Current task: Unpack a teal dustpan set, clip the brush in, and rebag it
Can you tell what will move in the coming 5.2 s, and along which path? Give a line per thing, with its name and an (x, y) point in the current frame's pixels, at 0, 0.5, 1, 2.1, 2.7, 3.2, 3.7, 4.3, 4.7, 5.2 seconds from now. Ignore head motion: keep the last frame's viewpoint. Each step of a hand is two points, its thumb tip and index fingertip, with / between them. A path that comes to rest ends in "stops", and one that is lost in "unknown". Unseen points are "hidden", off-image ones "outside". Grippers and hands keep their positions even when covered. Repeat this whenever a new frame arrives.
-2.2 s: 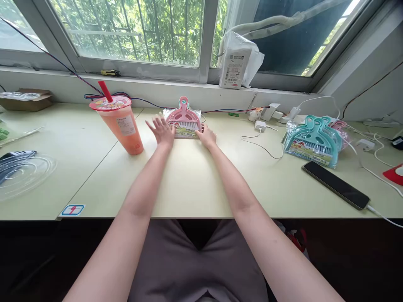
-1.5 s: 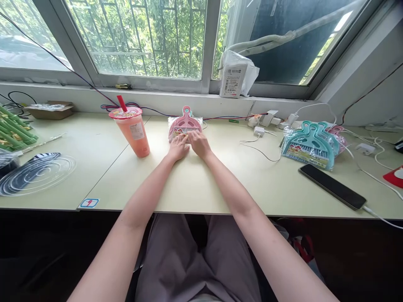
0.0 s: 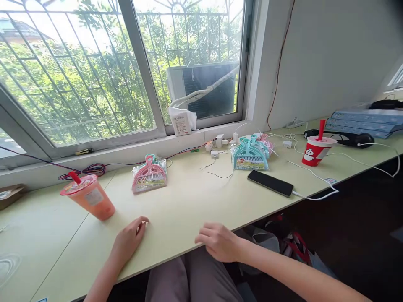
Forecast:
teal dustpan: (249, 154) (249, 154) (249, 154) (249, 154) (234, 140) (221, 127) (163, 177) (160, 175) (159, 174) (168, 176)
teal hand brush: (249, 156) (249, 156) (249, 156) (249, 156) (235, 142) (222, 130) (163, 180) (161, 177) (159, 175) (169, 177)
clear plastic bag: (249, 157) (249, 157) (249, 157) (249, 157) (234, 143) (220, 131) (161, 182) (158, 180) (155, 179) (160, 181)
colorful label card: (249, 164) (249, 164) (249, 164) (249, 164) (235, 150) (223, 138) (164, 189) (163, 187) (163, 184) (174, 182)
left hand: (145, 223)/(148, 224) (141, 211)/(142, 206) (157, 191)/(155, 183) (155, 191)/(160, 187) (157, 192)/(161, 192) (158, 188)/(162, 188) unknown
right hand: (205, 241)/(197, 243) (231, 222)/(219, 223) (232, 223)/(219, 219) (265, 159)/(265, 154) unknown

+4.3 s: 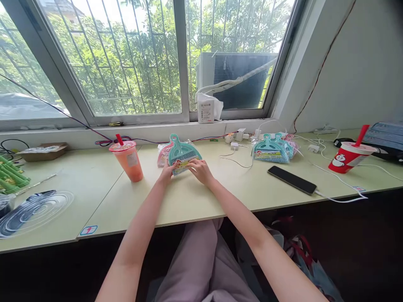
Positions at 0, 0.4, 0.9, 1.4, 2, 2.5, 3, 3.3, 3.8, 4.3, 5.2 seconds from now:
teal dustpan: (183, 154) (182, 152) (190, 156) (194, 159) (200, 153) (192, 156) (187, 153) (194, 154) (175, 153) (177, 181) (170, 162)
teal hand brush: (184, 155) (182, 153) (191, 156) (195, 159) (201, 154) (193, 157) (189, 155) (195, 155) (207, 159) (207, 176) (206, 164)
clear plastic bag: (184, 156) (182, 154) (187, 156) (169, 156) (156, 149) (155, 154) stops
colorful label card: (186, 164) (185, 161) (196, 161) (200, 160) (205, 157) (198, 161) (206, 170) hidden hidden hidden hidden
left hand: (180, 161)/(173, 155) (178, 159)/(172, 153) (178, 156)/(181, 156) (152, 160)/(157, 156) (161, 156)/(165, 158) (186, 159)/(187, 162) (183, 159)/(182, 157) (192, 163)/(190, 157) (161, 151)/(166, 159) (176, 168)/(172, 174) (158, 155)/(160, 154)
right hand: (188, 167)/(186, 167) (193, 162)/(192, 165) (198, 159)/(203, 156) (201, 159)/(206, 156) (209, 158)/(212, 155) (201, 159)/(203, 156) (205, 157)/(203, 152) (192, 157)/(193, 158) (209, 144)/(207, 153) (202, 168)/(207, 169) (210, 150)/(209, 149)

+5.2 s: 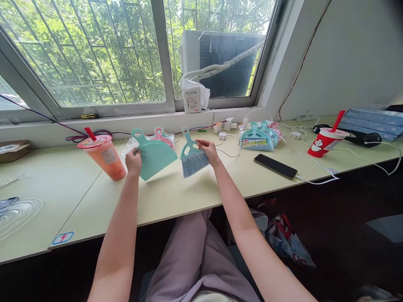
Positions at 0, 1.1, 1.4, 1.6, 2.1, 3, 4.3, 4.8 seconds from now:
teal dustpan: (155, 157) (180, 171) (182, 173) (182, 171) (166, 152) (170, 152) (177, 146) (183, 148)
teal hand brush: (193, 157) (180, 171) (182, 173) (182, 171) (168, 152) (170, 152) (178, 146) (184, 147)
clear plastic bag: (130, 148) (130, 148) (130, 148) (130, 148) (130, 148) (130, 148) (143, 146) (153, 153)
colorful label card: hidden hidden hidden hidden hidden (178, 158) (184, 149) (190, 150)
left hand: (140, 149)/(142, 148) (180, 159)/(181, 159) (181, 161)/(179, 163) (180, 162)/(180, 159) (165, 154)/(156, 149) (173, 160)/(163, 153) (138, 155)/(145, 151) (155, 156)/(154, 151)
right hand: (196, 142)/(195, 141) (178, 156)/(178, 153) (177, 157)/(180, 152) (186, 147)/(183, 152) (196, 146)/(194, 147) (176, 158)/(174, 147) (183, 152)/(186, 148) (190, 153)/(191, 149)

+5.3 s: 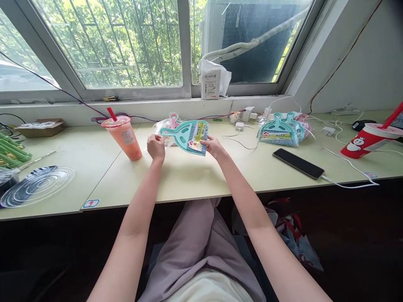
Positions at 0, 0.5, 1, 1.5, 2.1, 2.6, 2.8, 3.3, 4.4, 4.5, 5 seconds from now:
teal dustpan: (189, 136) (191, 135) (193, 133) (197, 129) (191, 133) (191, 128) (192, 128) (190, 130) (198, 130) (200, 130) (197, 133)
teal hand brush: (190, 136) (192, 135) (193, 133) (198, 129) (192, 133) (193, 130) (194, 129) (192, 131) (199, 133) (202, 133) (198, 136)
clear plastic bag: (163, 133) (165, 132) (172, 127) (165, 129) (175, 126) (183, 124) (188, 123) (190, 126) (198, 127) (201, 127) (198, 134)
left hand: (161, 140)/(161, 139) (166, 138)/(165, 136) (177, 138)/(177, 139) (163, 137)/(164, 137) (182, 140)/(184, 139) (173, 128)/(180, 127) (186, 137)/(188, 134) (191, 142)/(187, 137) (200, 150)/(205, 143) (195, 142)/(198, 136) (193, 146)/(192, 141)
right hand: (198, 142)/(200, 136) (198, 141)/(200, 136) (196, 139)/(199, 135) (202, 136)/(204, 131) (193, 139)/(199, 137) (195, 136)/(200, 134) (196, 136)/(201, 133) (194, 138)/(200, 134) (209, 132)/(210, 130) (209, 132)/(211, 131) (206, 133)/(206, 133)

